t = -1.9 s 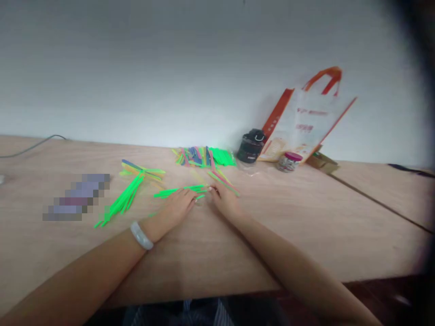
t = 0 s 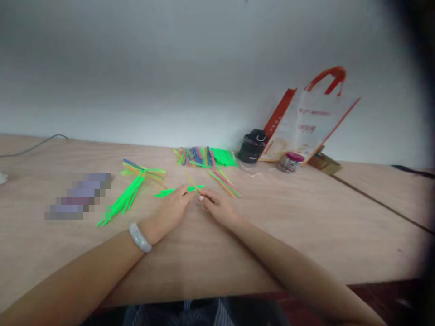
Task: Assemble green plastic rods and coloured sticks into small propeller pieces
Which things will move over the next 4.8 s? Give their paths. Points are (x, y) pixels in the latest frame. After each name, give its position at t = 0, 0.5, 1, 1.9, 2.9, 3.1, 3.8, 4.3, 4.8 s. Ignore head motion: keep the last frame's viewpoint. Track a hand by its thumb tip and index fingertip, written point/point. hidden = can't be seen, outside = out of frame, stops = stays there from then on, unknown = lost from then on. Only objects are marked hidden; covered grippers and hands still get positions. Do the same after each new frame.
green plastic rod: (170, 204) (127, 192) (133, 199) hidden hidden hidden hidden hidden hidden
yellow-orange propeller blade: (199, 191) (139, 159) (145, 167) hidden hidden hidden hidden hidden hidden
green plastic rod: hidden hidden hidden (182, 197) (189, 204) (178, 203) (169, 203) (166, 207) (166, 207)
orange propeller blade: hidden hidden hidden hidden (206, 184) (205, 185) (197, 190) stops
left hand: (190, 198)/(195, 195) (144, 168)/(147, 162) (138, 171)/(138, 168) (185, 198)/(191, 195) (196, 203)/(196, 203) (193, 199)/(199, 194) (193, 195)/(197, 193) (189, 195)/(193, 196) (189, 194)/(193, 195)
right hand: (200, 197)/(192, 193) (204, 191)/(200, 186) (216, 183)/(212, 181) (220, 187)/(218, 183) (216, 188)/(210, 182) (214, 190)/(207, 186) (203, 194)/(195, 194) (199, 198)/(191, 194) (199, 200)/(189, 194)

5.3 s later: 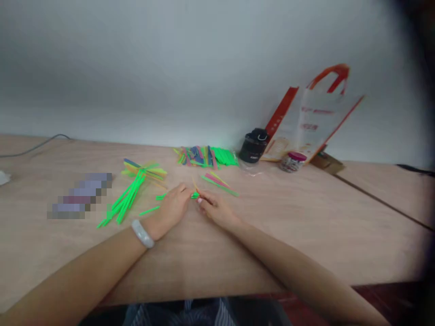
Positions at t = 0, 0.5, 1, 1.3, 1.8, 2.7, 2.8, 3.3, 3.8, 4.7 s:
green plastic rod: (166, 206) (166, 207) (165, 196) (126, 191) (129, 200) hidden hidden hidden hidden hidden
orange propeller blade: (198, 193) (199, 194) (191, 184) (133, 155) (137, 168) hidden hidden hidden hidden hidden
green plastic rod: hidden hidden hidden (181, 199) (181, 199) (181, 200) (181, 200) (179, 203) (176, 205) (173, 207)
green propeller blade: (221, 186) (221, 186) (221, 186) (221, 186) (219, 185) (217, 185) (217, 185) (215, 185) (205, 186) (200, 191)
left hand: (189, 194)/(193, 197) (190, 193)/(194, 196) (184, 189)/(192, 184) (138, 161)/(142, 154) (134, 169)/(137, 169) (193, 205)/(192, 204) (194, 206)/(193, 204) (196, 205)/(194, 202) (196, 200)/(199, 198) (192, 199)/(198, 195)
right hand: (198, 200)/(189, 194) (198, 201)/(189, 194) (200, 196)/(196, 183) (203, 192)/(199, 182) (214, 184)/(209, 180) (220, 188)/(219, 186) (220, 188)/(220, 186) (220, 188)/(220, 189) (212, 190)/(206, 189) (204, 196)/(196, 196)

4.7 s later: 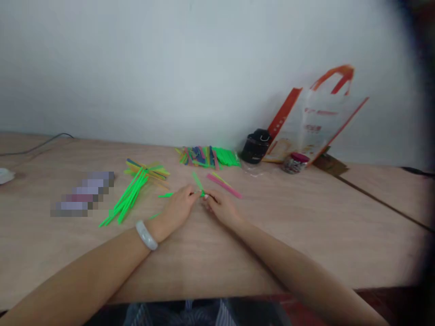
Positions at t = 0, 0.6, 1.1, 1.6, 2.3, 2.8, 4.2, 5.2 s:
green plastic rod: (175, 206) (174, 206) (166, 188) (133, 199) hidden hidden hidden hidden
green propeller blade: (203, 191) (202, 192) (187, 164) (143, 167) hidden hidden hidden hidden
green plastic rod: hidden hidden hidden hidden (186, 197) (182, 205) (174, 207) (172, 209)
pink propeller blade: (224, 187) (224, 187) (224, 187) (224, 187) (223, 186) (221, 186) (201, 189) (201, 192)
left hand: (194, 199)/(201, 195) (194, 199)/(199, 197) (182, 183)/(189, 174) (142, 170)/(142, 169) (193, 201)/(195, 196) (198, 206)/(197, 203) (196, 198)/(202, 195) (193, 198)/(197, 198)
right hand: (207, 196)/(198, 196) (205, 198)/(196, 196) (207, 192)/(202, 184) (210, 188)/(205, 185) (224, 187)/(224, 187) (224, 188)/(223, 190) (207, 193)/(199, 193) (204, 200)/(195, 196)

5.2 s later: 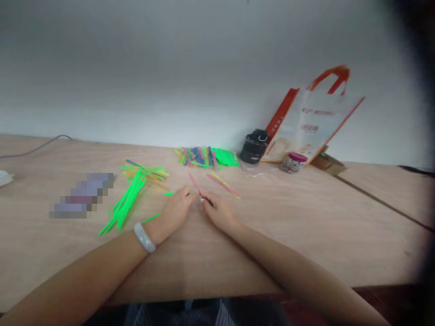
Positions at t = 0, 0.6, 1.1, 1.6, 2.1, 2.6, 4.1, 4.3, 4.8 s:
green plastic rod: (171, 209) (156, 189) (128, 201) hidden hidden hidden hidden hidden hidden
pink propeller blade: (200, 192) (176, 162) (143, 165) hidden hidden hidden hidden hidden hidden
green plastic rod: hidden hidden (188, 195) (188, 195) (189, 199) (187, 202) (167, 207) (167, 207) (159, 196)
pink propeller blade: (224, 187) (224, 187) (224, 187) (223, 183) (219, 185) (216, 189) (197, 191) (197, 191) (189, 164)
left hand: (192, 198)/(196, 198) (177, 178)/(181, 174) (139, 169)/(138, 172) (173, 176)/(175, 174) (193, 201)/(193, 200) (193, 202)/(191, 203) (192, 197)/(194, 198) (192, 196)/(194, 198) (181, 182)/(188, 175)
right hand: (203, 200)/(193, 196) (202, 196)/(198, 182) (209, 189)/(204, 183) (228, 182)/(225, 181) (224, 187)/(222, 188) (220, 191)/(220, 193) (201, 199)/(192, 198) (200, 199)/(191, 196) (204, 191)/(199, 183)

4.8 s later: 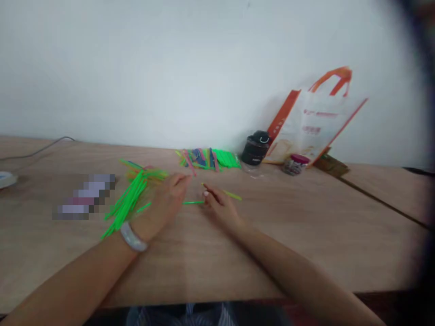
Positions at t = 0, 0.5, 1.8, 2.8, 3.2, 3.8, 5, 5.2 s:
green plastic rod: (160, 197) (130, 204) hidden hidden hidden hidden hidden hidden
pink propeller blade: (190, 166) (134, 164) hidden hidden hidden hidden hidden hidden
green plastic rod: (190, 204) (190, 204) (183, 204) (176, 208) (175, 208) (130, 198) hidden hidden
yellow propeller blade: (223, 191) (223, 191) (210, 188) (204, 193) (205, 194) (140, 150) hidden hidden
left hand: (182, 184)/(190, 177) (138, 169)/(139, 168) (201, 200)/(204, 198) (194, 201)/(201, 198) (194, 199)/(201, 198) (142, 161)/(145, 153) (188, 214)/(193, 211) (189, 214)/(193, 211)
right hand: (205, 193)/(201, 185) (209, 190)/(204, 187) (215, 192)/(209, 193) (207, 198)/(199, 198) (207, 199)/(198, 197) (207, 190)/(202, 188) (194, 217)/(190, 215) (193, 217)/(190, 216)

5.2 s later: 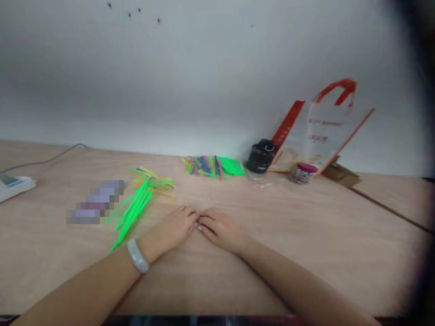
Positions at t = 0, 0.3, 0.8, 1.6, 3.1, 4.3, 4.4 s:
bunch of assembled propellers: (141, 199) (141, 199) (141, 199) (141, 199) (149, 195) (155, 203) (155, 204)
left hand: (196, 223)/(200, 220) (195, 222)/(198, 219) (193, 222)/(197, 219) (193, 223)/(194, 221) (160, 191)/(156, 185) (156, 190)/(152, 194) (157, 191)/(153, 194)

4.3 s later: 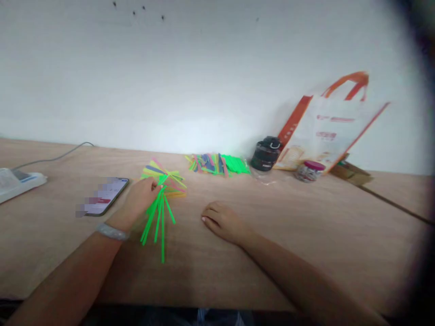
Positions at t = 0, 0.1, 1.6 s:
left hand: (161, 185)/(157, 189) (161, 186)/(157, 190) (202, 210)/(202, 212)
right hand: (204, 218)/(203, 220) (204, 218)/(203, 220) (207, 208)/(204, 210)

